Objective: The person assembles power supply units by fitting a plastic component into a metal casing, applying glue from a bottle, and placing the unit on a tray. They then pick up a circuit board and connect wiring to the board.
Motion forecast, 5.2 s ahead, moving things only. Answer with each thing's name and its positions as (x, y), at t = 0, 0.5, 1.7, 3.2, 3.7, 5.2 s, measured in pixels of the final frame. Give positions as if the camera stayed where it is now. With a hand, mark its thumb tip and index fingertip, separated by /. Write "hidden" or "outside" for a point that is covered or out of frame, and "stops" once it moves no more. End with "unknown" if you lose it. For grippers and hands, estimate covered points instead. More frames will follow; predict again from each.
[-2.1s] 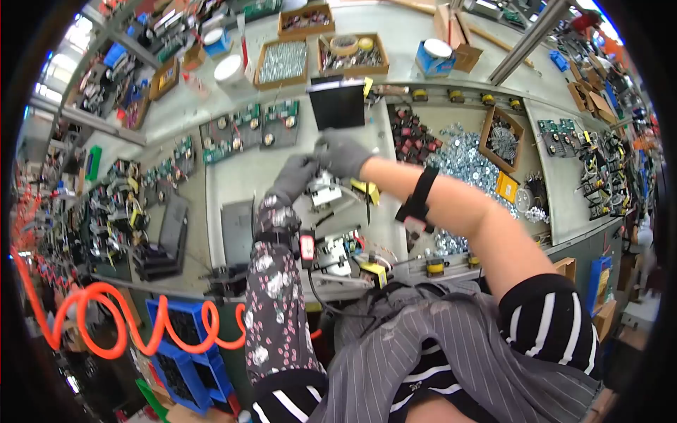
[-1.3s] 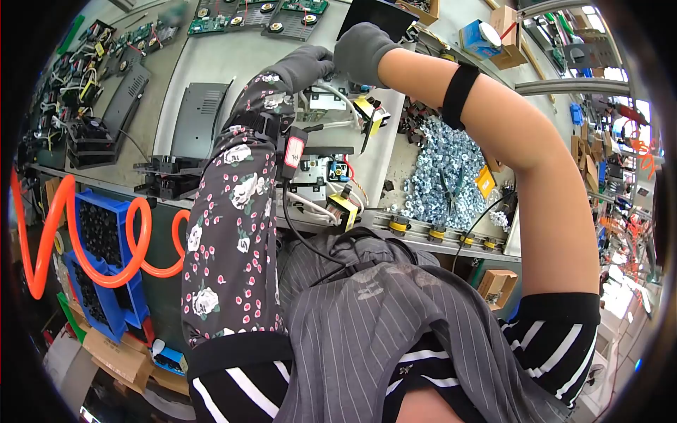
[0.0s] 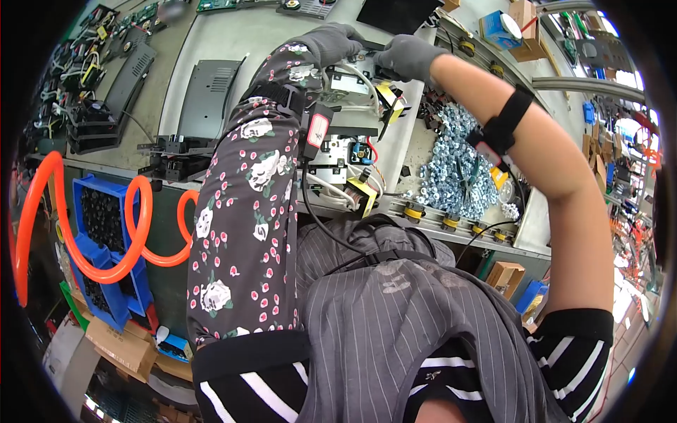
black power supply unit with yellow transformer: (354, 82) (360, 80) (377, 82) (381, 86) stops
black power supply unit with yellow transformer: (398, 13) (398, 13) (398, 13) (406, 12) (401, 36) (390, 49)
black power supply unit with yellow transformer: (341, 169) (341, 169) (343, 162) (349, 141) stops
left hand: (360, 49)/(360, 44) (360, 49)/(359, 45) (382, 66)/(356, 44) (384, 32)/(366, 18) (410, 4)/(403, 16) (426, 23)/(440, 4)
right hand: (385, 56)/(385, 60) (372, 64)/(388, 74) (367, 157)/(353, 119) (425, 34)/(428, 23) (420, 75)/(423, 60) (411, 92)/(424, 83)

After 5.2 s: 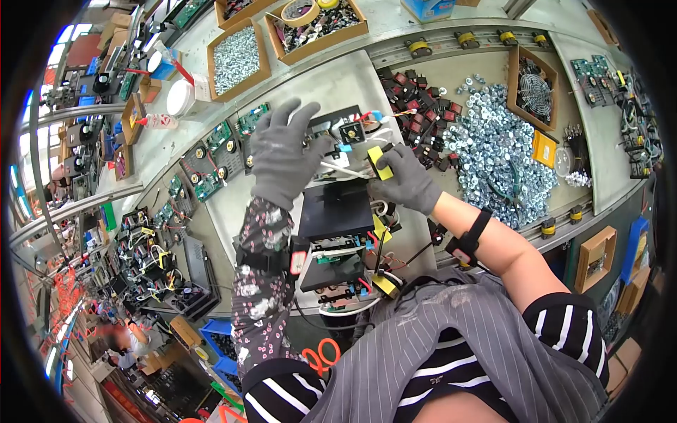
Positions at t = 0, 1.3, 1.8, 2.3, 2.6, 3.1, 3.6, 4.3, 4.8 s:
black power supply unit with yellow transformer: (341, 146) (332, 143) (329, 147) (333, 144) (326, 150) (320, 159) (335, 152) (342, 142) (343, 143)
green-handled long-nose pliers: (514, 186) (514, 186) (514, 186) (514, 186) (514, 186) (514, 186) (514, 186) (500, 186) (518, 168)
left hand: (321, 136)/(310, 103) (317, 118)/(305, 115) (316, 117)/(304, 114) (318, 117)/(306, 112) (317, 116)/(306, 112) (317, 121)/(304, 116) (317, 116)/(306, 110) stops
right hand: (377, 185)/(385, 163) (365, 115)/(357, 117) (333, 111)/(328, 112) (347, 98)/(341, 97) (337, 119)/(336, 114) (347, 132)/(356, 123) (367, 129)/(358, 118) (494, 191)/(505, 187) (508, 177)/(508, 175)

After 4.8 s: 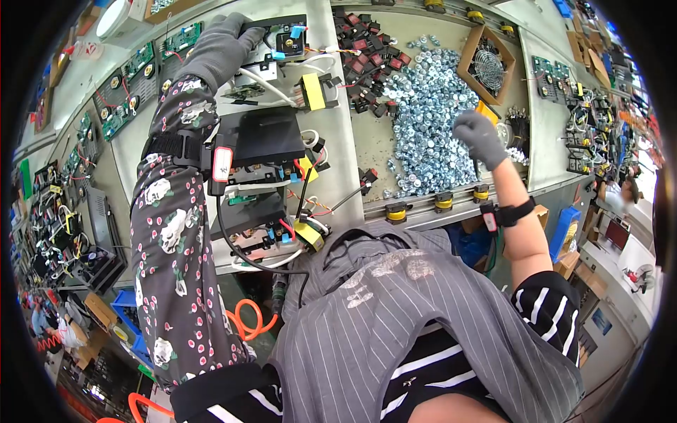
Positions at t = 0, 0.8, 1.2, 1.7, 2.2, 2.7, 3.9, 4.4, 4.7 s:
black power supply unit with yellow transformer: (280, 61) (277, 63) (273, 64) (272, 63) (272, 65) (273, 67) (274, 63) (267, 78) (273, 76)
green-handled long-nose pliers: (465, 125) outside outside (284, 3) (253, 22) (197, 53) hidden hidden hidden
left hand: (259, 30)/(246, 25) (258, 31)/(246, 27) (258, 31)/(246, 27) (258, 31)/(246, 30) (261, 29)/(245, 30) (260, 31)/(243, 30) (262, 31)/(251, 26) (267, 36)/(269, 23) (265, 37)/(266, 24)
right hand: (456, 130)/(454, 130) outside outside outside outside outside (356, 99)/(335, 83) (281, 52)/(283, 49) (281, 19)/(283, 33)

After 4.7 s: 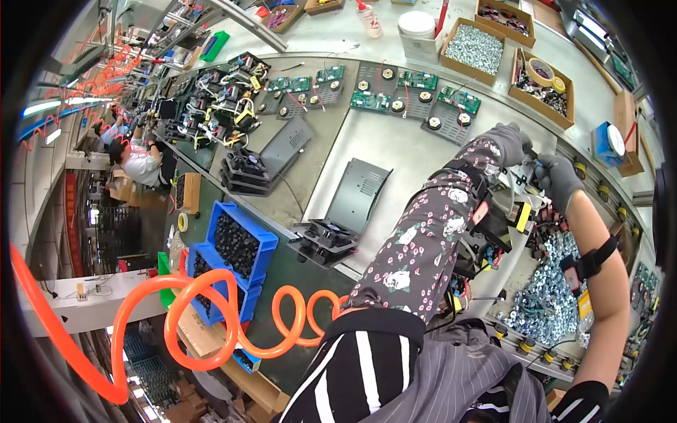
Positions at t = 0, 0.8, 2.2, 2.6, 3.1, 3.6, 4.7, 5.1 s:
black power supply unit with yellow transformer: (516, 188) (511, 182) (516, 180) (519, 181) (519, 181) (505, 178) stops
left hand: (525, 159)/(527, 148) (517, 149)/(519, 144) (518, 155)/(527, 146) (515, 153)/(526, 143) (518, 157)/(526, 142) (553, 119)/(551, 94) (610, 308)/(610, 296) (604, 329)/(604, 322)
right hand: (540, 156)/(537, 167) (538, 160)/(538, 159) (539, 178)/(545, 188) (535, 174)/(535, 180) (530, 174)/(539, 183) (555, 259)/(550, 256) (542, 410)/(537, 411) (543, 422)/(540, 420)

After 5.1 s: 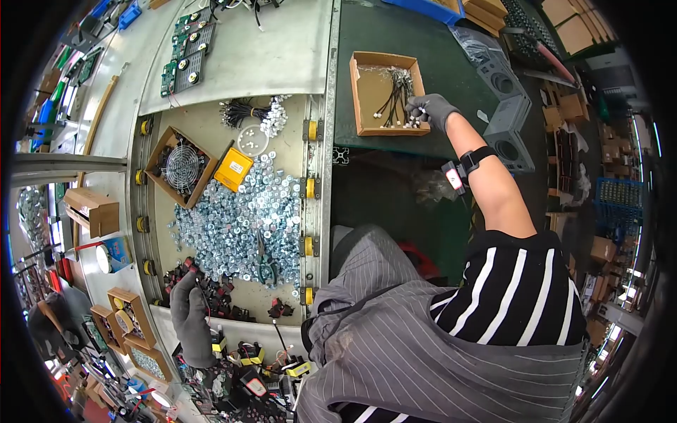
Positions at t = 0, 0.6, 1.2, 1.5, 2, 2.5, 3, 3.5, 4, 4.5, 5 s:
short black wire with white connector: hidden hidden hidden hidden hidden hidden (392, 97) (313, 148) (157, 316) (147, 368) (167, 387)
short black wire with white connector: (415, 108) (429, 80) (427, 91) (426, 98) (231, 210) (236, 256) (237, 263) (202, 299) (174, 331) (134, 382) (204, 420)
short black wire with white connector: (413, 106) (419, 85) (420, 96) (416, 104) (229, 227) (239, 262) (240, 267) (203, 303) (173, 333) (137, 384) (205, 420)
left hand: (195, 291)/(193, 274) (200, 285)/(201, 269) (220, 276)/(219, 261) (230, 271)/(232, 256) (260, 223)/(286, 205) (213, 254)/(230, 242) (221, 255)/(234, 239) (225, 252)/(242, 234) (183, 320)/(185, 301) (146, 384)/(145, 375) (208, 422)/(203, 417)
right hand: (410, 99)/(408, 107) (424, 96)/(423, 103) (433, 104)/(424, 109) (424, 97)/(413, 102) (275, 228)/(280, 251) (368, 121)/(367, 115) (399, 103)/(397, 102) (332, 136)/(322, 132) (188, 297)/(180, 295) (147, 370)/(145, 360) (165, 385)/(163, 380)

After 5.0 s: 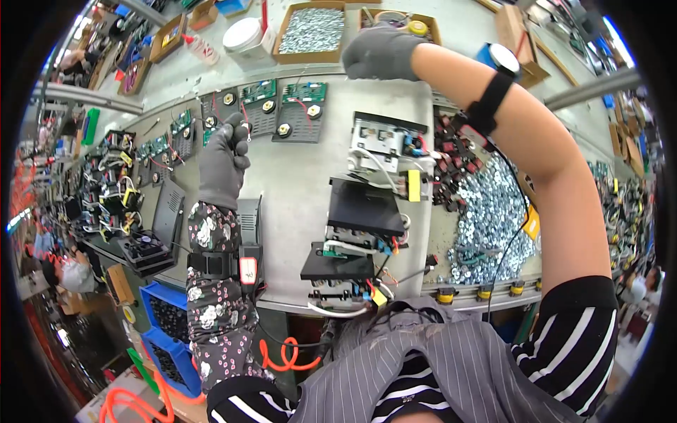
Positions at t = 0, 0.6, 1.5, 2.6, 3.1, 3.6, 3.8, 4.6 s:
short black wire with white connector: (341, 70) (301, 90) (304, 93) (291, 101) (283, 101) (274, 102) (274, 102) hidden
short black wire with white connector: (235, 118) (219, 139) (212, 151) (212, 149) (217, 162) (193, 113) (231, 94) hidden
short black wire with white connector: (233, 121) (216, 140) (212, 154) (212, 152) (226, 172) (186, 183) (176, 180) (189, 174)
left hand: (228, 126)/(239, 116) (220, 146)/(234, 136) (209, 155)/(224, 143) (203, 153)/(219, 136) (213, 157)/(226, 143) (182, 179)/(200, 167) (179, 179)/(196, 167) (202, 173)/(211, 167)
right hand: (355, 71)/(356, 68) (307, 87)/(314, 86) (308, 93)/(315, 87) (294, 102)/(287, 98) (230, 166)/(219, 171) (191, 106)/(191, 114) (232, 94)/(232, 92) (217, 163)/(223, 163)

